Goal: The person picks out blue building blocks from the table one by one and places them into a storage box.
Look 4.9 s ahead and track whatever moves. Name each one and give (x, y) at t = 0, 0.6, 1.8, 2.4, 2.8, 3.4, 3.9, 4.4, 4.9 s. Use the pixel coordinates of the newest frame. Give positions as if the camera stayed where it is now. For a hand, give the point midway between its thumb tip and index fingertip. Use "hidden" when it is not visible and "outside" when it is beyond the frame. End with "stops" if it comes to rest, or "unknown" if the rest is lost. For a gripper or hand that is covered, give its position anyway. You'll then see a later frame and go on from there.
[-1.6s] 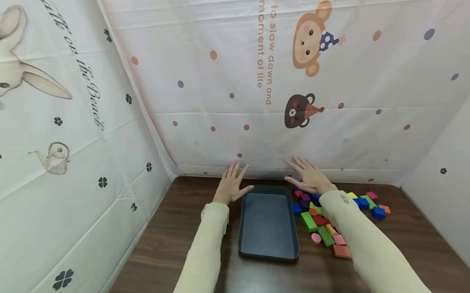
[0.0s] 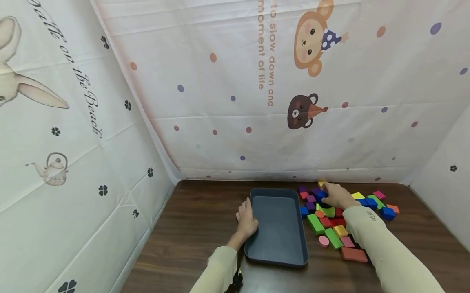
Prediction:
blue cube block: (320, 195) (306, 185) (260, 193) (257, 198) stops
blue cube block: (304, 212) (304, 212) (304, 212) (304, 212) (304, 212) (304, 212) (303, 213) (304, 203) (302, 188)
right hand: (326, 198) (308, 188) (263, 195) unknown

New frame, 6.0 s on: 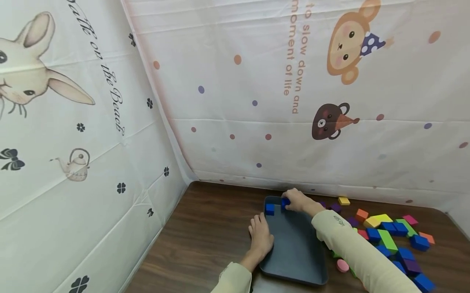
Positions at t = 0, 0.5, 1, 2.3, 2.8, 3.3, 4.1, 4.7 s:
blue cube block: (373, 235) (373, 235) (373, 235) hidden (375, 231) (352, 216) (307, 204) (288, 210)

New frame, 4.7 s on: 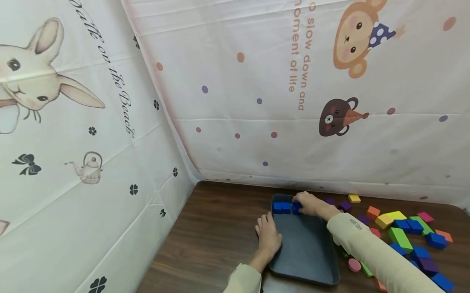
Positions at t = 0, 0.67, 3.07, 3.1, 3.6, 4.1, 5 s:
blue cube block: (402, 226) (402, 226) hidden hidden (362, 197) (321, 194) (305, 208)
right hand: (299, 209) (315, 202) unknown

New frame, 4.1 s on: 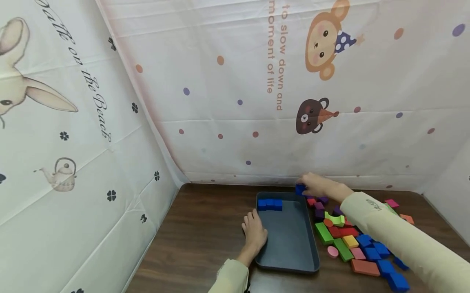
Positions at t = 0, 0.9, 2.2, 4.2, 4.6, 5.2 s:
blue cube block: (300, 189) (287, 203) (287, 207) stops
blue cube block: (384, 215) (384, 215) hidden hidden hidden (306, 192)
right hand: (301, 192) (289, 205) (310, 193) unknown

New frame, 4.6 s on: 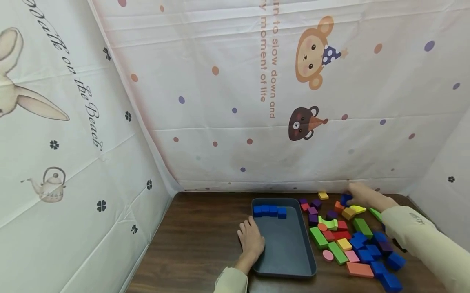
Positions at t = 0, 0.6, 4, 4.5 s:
blue cube block: hidden (300, 196) (290, 212) (290, 212)

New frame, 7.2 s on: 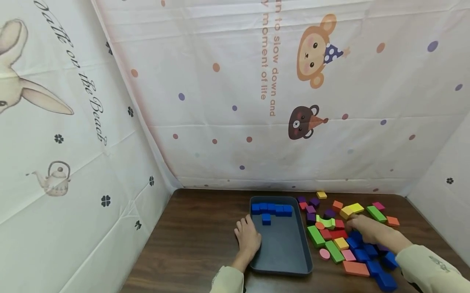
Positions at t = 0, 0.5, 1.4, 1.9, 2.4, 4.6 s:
blue cube block: (356, 236) (345, 227) (328, 213) (290, 211) (274, 219) (272, 221)

